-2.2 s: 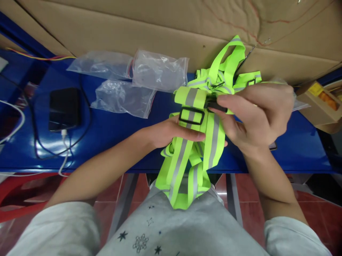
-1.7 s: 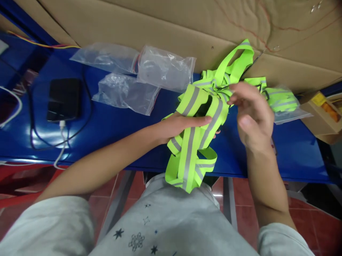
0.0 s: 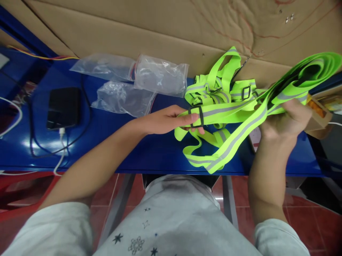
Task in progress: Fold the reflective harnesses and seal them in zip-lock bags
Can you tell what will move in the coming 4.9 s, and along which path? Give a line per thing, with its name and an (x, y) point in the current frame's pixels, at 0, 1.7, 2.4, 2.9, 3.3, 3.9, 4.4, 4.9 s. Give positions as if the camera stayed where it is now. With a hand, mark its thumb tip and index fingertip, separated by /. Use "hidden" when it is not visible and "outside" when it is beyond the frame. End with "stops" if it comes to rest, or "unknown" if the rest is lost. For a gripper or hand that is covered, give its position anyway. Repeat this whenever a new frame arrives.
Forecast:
neon green reflective harness: (251, 110) (192, 132) (178, 99) (182, 103) (182, 100) (176, 94) (165, 84) (147, 58)
left hand: (201, 118)/(199, 135) (189, 91)/(204, 102) (178, 76)/(180, 74) (169, 77)/(181, 79) (179, 85)/(182, 81) (163, 72)/(172, 73) (147, 65)/(160, 53) (116, 35)/(138, 23)
right hand: (272, 99)/(278, 97) (204, 114)/(190, 103) (195, 120)/(200, 113) (208, 113)/(213, 110) (182, 121)/(189, 118) (200, 103)/(195, 113) (188, 120)/(193, 104) (213, 127)/(216, 115)

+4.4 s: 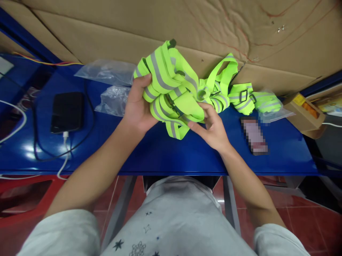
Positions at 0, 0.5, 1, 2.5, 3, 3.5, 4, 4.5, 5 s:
neon green reflective harness: (168, 89) (152, 65) (159, 87) (152, 114) (165, 118) (161, 125) (157, 109) (164, 113) (176, 109)
left hand: (152, 71)/(163, 60) (126, 46)/(145, 35) (112, 74)/(122, 64) (111, 101)/(133, 86) (123, 107)/(141, 93) (125, 104)/(140, 93) (125, 101)/(135, 73) (122, 106)/(137, 96) (172, 113)/(171, 101)
right hand: (190, 122)/(194, 107) (214, 128)/(217, 117) (201, 117)/(177, 111) (169, 161)/(166, 152) unknown

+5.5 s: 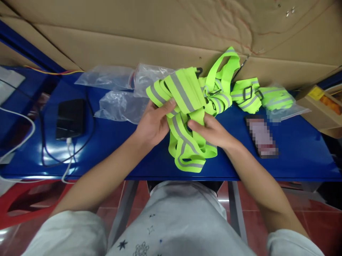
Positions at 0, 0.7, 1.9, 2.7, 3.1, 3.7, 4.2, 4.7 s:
neon green reflective harness: (183, 114) (197, 131) (183, 117) (181, 117) (189, 121) (189, 127) (182, 112) (198, 117)
left hand: (179, 99)/(177, 87) (186, 129)/(198, 122) (189, 119)/(176, 95) (187, 118)/(174, 93) (183, 117)/(185, 96) (184, 129)/(190, 92) (188, 113)/(180, 103) (204, 142)/(204, 109)
right hand: (186, 125)/(178, 117) (192, 134)/(187, 129) (179, 142)/(181, 109) (172, 144)/(172, 135) (187, 136)/(188, 137) (186, 135)/(187, 135) (185, 111)/(182, 120) (192, 109)/(194, 100)

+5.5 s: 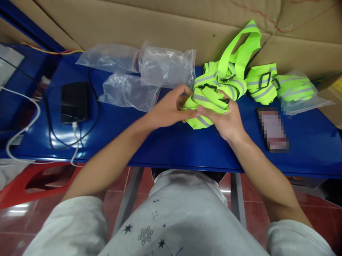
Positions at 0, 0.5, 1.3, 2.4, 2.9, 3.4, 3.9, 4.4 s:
neon green reflective harness: (206, 107) (233, 87) (213, 97) (209, 95) (204, 93) (210, 91) (208, 106) (204, 106)
clear zip-lock bag: (167, 67) (170, 69) (178, 125) (162, 118) (159, 118) (174, 131) (173, 144) (177, 139)
left hand: (200, 117)/(195, 103) (189, 95)/(198, 44) (205, 132)/(200, 80) (207, 127)/(206, 86) (206, 119)/(198, 79) (203, 116)/(189, 59) (205, 128)/(208, 98) (204, 126)/(204, 79)
right hand: (196, 108)/(202, 95) (246, 72)/(246, 67) (204, 97)/(217, 87) (202, 91)/(209, 86) (190, 114)/(208, 83) (195, 111)/(219, 83) (199, 128)/(212, 96) (195, 118)/(208, 103)

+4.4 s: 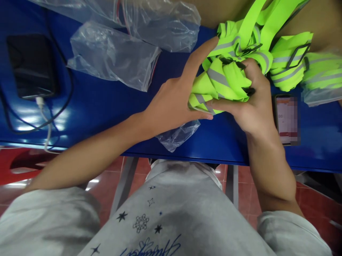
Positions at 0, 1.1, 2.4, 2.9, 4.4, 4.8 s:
neon green reflective harness: (219, 85) (210, 97) (178, 127) (198, 129) (188, 121) (188, 121)
clear zip-lock bag: (181, 128) (174, 130) (181, 122) (201, 116) (191, 110) (192, 111)
left hand: (215, 114)/(227, 40) (213, 121)/(214, 78) (218, 99)/(214, 59) (224, 99)/(218, 95) (191, 79)/(197, 80) (191, 88)/(199, 95)
right hand: (205, 102)/(225, 81) (198, 107)/(211, 79) (198, 126)/(189, 82) (229, 94)/(233, 64) (218, 104)/(224, 106) (219, 108)/(226, 109)

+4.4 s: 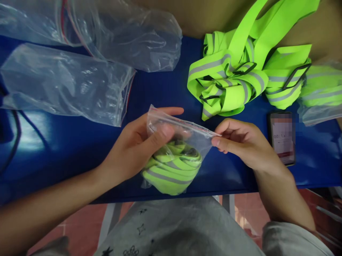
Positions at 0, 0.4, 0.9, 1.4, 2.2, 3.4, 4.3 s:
neon green reflective harness: (172, 167) (173, 167) (177, 171) (179, 175) (182, 184) (180, 187) (134, 92)
clear zip-lock bag: (176, 151) (177, 152) (180, 158) (181, 164) (185, 173) (182, 176) (132, 87)
left hand: (171, 121)/(181, 113) (173, 127)/(185, 131) (186, 135)/(192, 129) (189, 142)/(196, 129) (194, 153)/(199, 128) (194, 146)/(190, 147) unknown
right hand: (208, 146)/(215, 141) (209, 149)/(218, 145) (209, 145)/(216, 148) (205, 149)/(210, 150) (199, 154)/(208, 156) (194, 152)/(196, 151) (201, 143)/(194, 133)

